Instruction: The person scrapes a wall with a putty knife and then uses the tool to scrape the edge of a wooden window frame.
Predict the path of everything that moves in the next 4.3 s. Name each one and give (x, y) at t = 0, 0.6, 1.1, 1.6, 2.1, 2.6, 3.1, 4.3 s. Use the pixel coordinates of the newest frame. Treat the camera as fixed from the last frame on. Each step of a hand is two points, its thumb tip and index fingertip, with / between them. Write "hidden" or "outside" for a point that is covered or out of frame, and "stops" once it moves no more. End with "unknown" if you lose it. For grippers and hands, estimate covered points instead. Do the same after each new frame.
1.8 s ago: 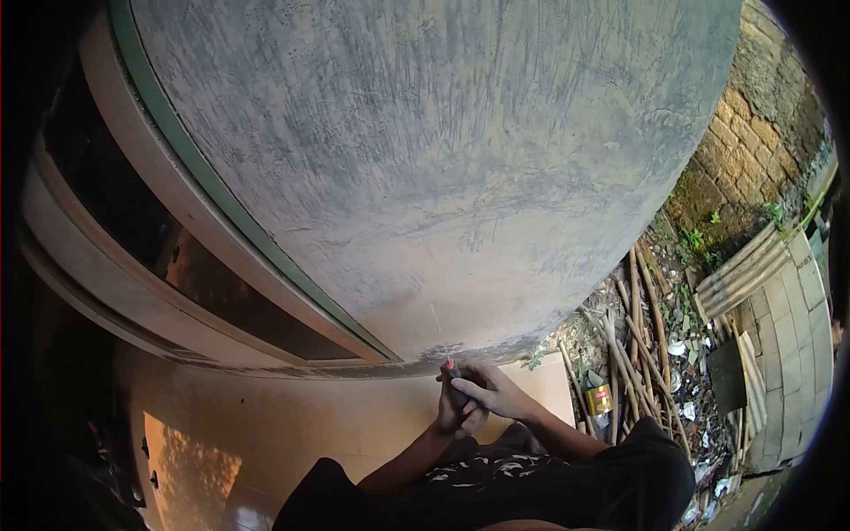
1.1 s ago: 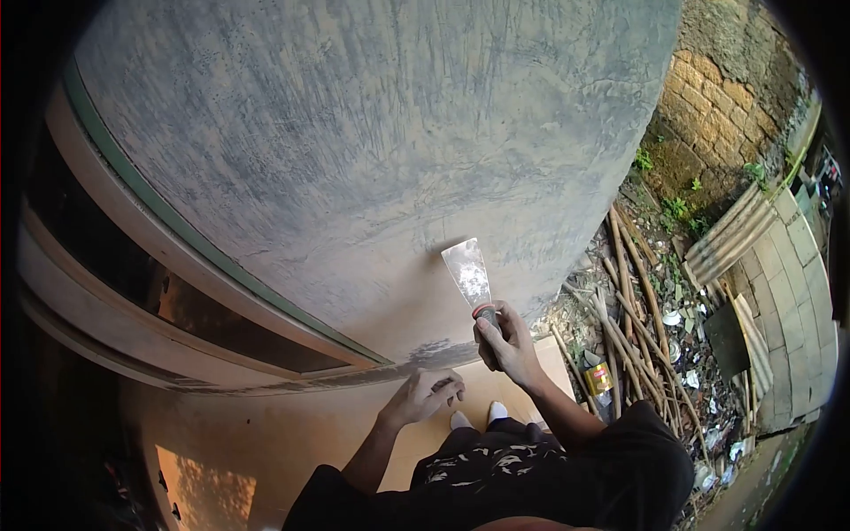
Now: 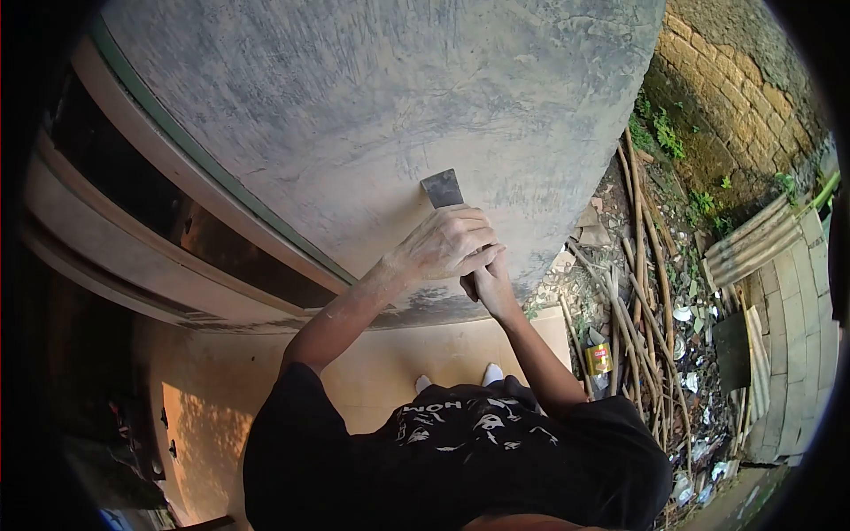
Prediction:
putty knife with red and black handle: (457, 236) (369, 266) (355, 208) (411, 151) (418, 151) (419, 139) (422, 133) (411, 144)
left hand: (497, 250)/(487, 241) (412, 257)/(382, 254) (414, 213)/(364, 186) (484, 149)/(444, 127) (488, 140)/(470, 127) (491, 140)/(461, 122) (492, 136)/(462, 118) (485, 142)/(451, 126)
right hand: (472, 246)/(467, 267) (377, 275)/(370, 287) (361, 263)/(386, 229) (406, 195)/(411, 157) (415, 188)/(422, 149) (411, 192)/(415, 148) (408, 186)/(397, 183) (398, 194)/(388, 192)

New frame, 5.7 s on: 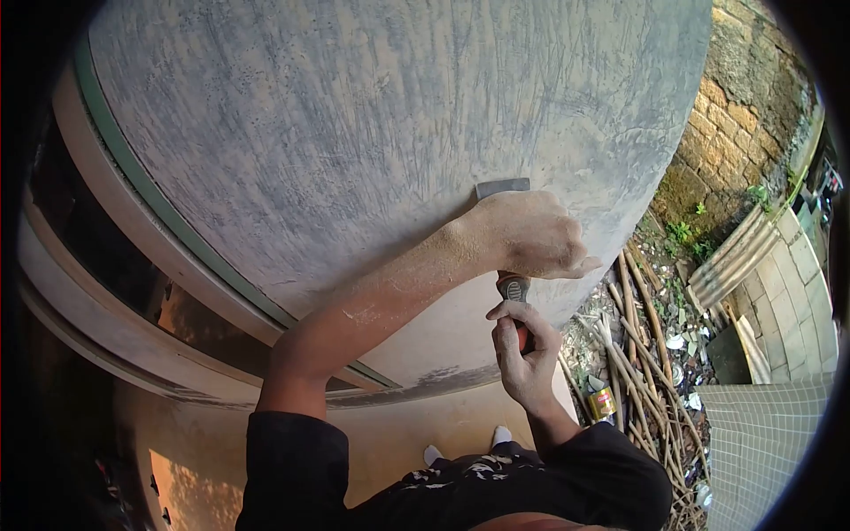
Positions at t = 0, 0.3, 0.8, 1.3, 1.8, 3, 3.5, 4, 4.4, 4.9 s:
putty knife with red and black handle: (511, 271) (516, 273) (519, 271) (449, 319) (344, 343) (321, 332) (314, 335) (325, 333) (326, 332) (335, 334)
left hand: (581, 267)/(548, 250) (583, 259)/(544, 242) (587, 258)/(541, 246) (493, 301)/(452, 309) (387, 328)/(358, 328) (368, 331)/(348, 314) (367, 337)/(331, 318) (383, 327)/(346, 312) (388, 323)/(352, 311) (391, 318)/(380, 305)
right hand: (504, 316)/(493, 316) (511, 311)/(499, 312) (513, 315)/(500, 314) (464, 343)/(469, 332) (349, 365)/(358, 366) (328, 345)/(316, 362) (317, 353)/(312, 368) (327, 346)/(322, 365) (332, 348)/(321, 371) (341, 350)/(327, 373)

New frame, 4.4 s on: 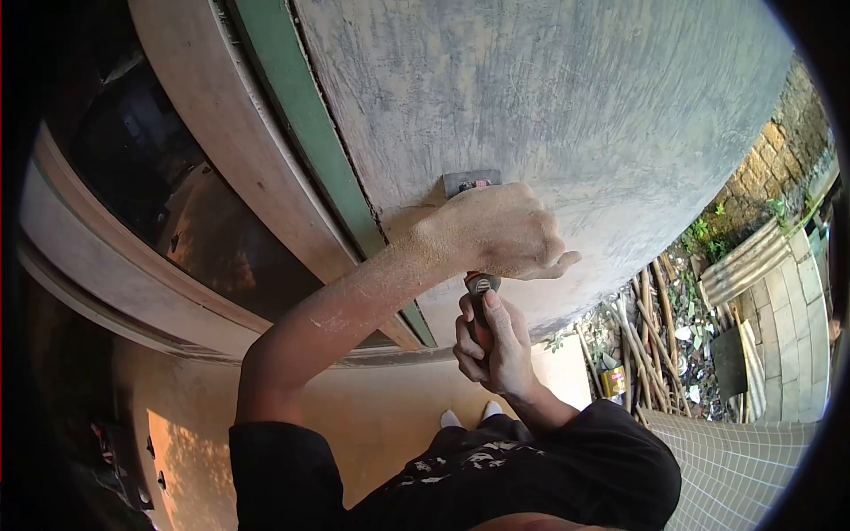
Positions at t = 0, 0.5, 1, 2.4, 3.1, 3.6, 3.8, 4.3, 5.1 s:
putty knife with red and black handle: (481, 269) (487, 272) (482, 275) (491, 277) (499, 239) (507, 339) (509, 339) (494, 330) (503, 330)
left hand: (561, 260)/(513, 245) (555, 256)/(536, 242) (548, 263)/(547, 256) (547, 258)/(542, 250) (579, 239)/(525, 227) (539, 318)/(519, 323) (455, 301)/(467, 321) (475, 342)/(496, 342) (490, 340)/(510, 339)
right hand: (495, 287)/(467, 317) (506, 289)/(476, 319) (499, 291)/(469, 321) (511, 293)/(476, 317) (514, 257)/(481, 290) (513, 345)/(495, 361) (515, 345)/(500, 363) (502, 337)/(487, 353) (504, 335)/(495, 357)

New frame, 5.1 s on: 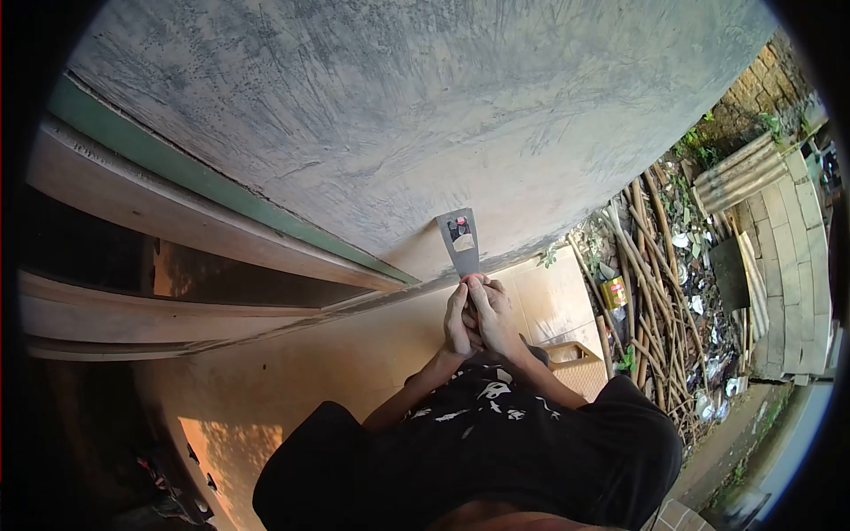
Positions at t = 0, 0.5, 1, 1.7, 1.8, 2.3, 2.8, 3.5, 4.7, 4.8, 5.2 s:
left hand: (457, 287)/(482, 282) (459, 282)/(483, 279) (454, 279)/(480, 275) (452, 233)/(485, 242) (453, 232)/(485, 242) (452, 227)/(483, 238) (454, 229)/(487, 240) stops
right hand: (471, 281)/(466, 306) (471, 275)/(467, 302) (473, 282)/(468, 305) (466, 279)/(458, 282) (466, 279)/(459, 281) (463, 274)/(456, 276) (469, 274)/(460, 278) (465, 274)/(460, 273) (470, 276)/(465, 280) stops

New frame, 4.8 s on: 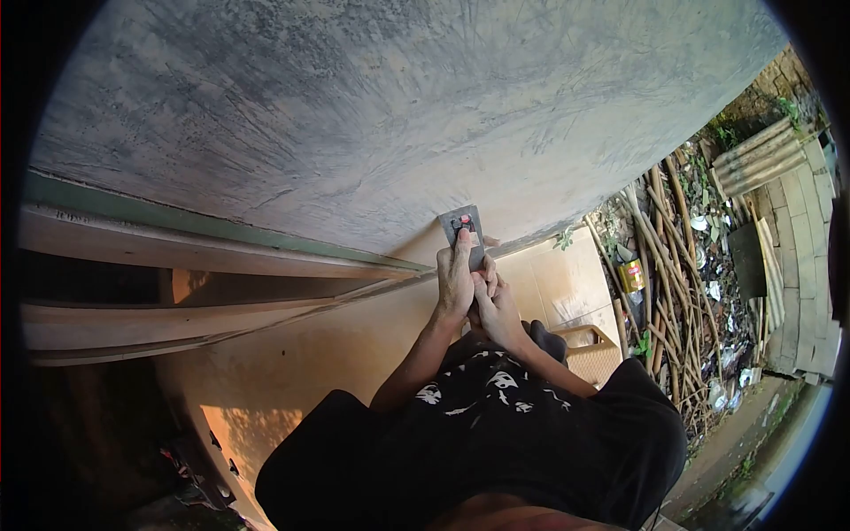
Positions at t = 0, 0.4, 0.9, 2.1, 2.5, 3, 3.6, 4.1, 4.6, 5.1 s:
left hand: (457, 228)/(494, 246) (457, 228)/(493, 244) (459, 228)/(493, 248) (459, 222)/(494, 241) (462, 225)/(498, 243) (462, 226)/(497, 244) (473, 259)/(499, 265) (477, 271)/(489, 265) (486, 284)/(495, 274) (487, 277)/(500, 272)

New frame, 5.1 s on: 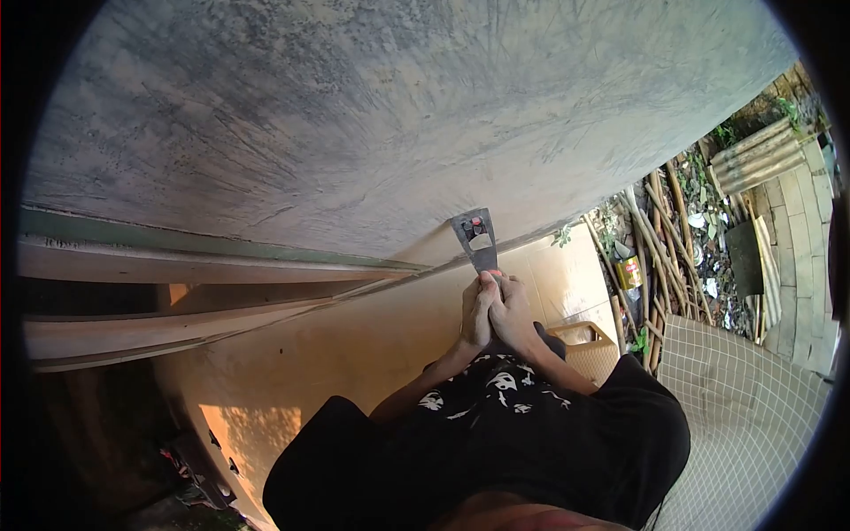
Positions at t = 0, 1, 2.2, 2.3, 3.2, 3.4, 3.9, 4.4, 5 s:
putty knife with red and black handle: (487, 269) (476, 270) (464, 281) (462, 281) (462, 272) (463, 278) (466, 277) (453, 268) (430, 251)
left hand: (491, 283)/(503, 278) (477, 283)/(489, 278) (465, 292)/(477, 292) (463, 292)/(476, 294) (462, 283)/(476, 283) (464, 289)/(476, 286) (468, 288)/(479, 283) (451, 278)/(463, 274) (434, 261)/(453, 259)
right hand: (484, 277)/(485, 288) (475, 282)/(475, 287) (461, 290)/(465, 303) (460, 290)/(463, 304) (460, 280)/(461, 298) (462, 288)/(464, 304) (466, 287)/(469, 301) (451, 280)/(461, 296) (432, 272)/(443, 281)

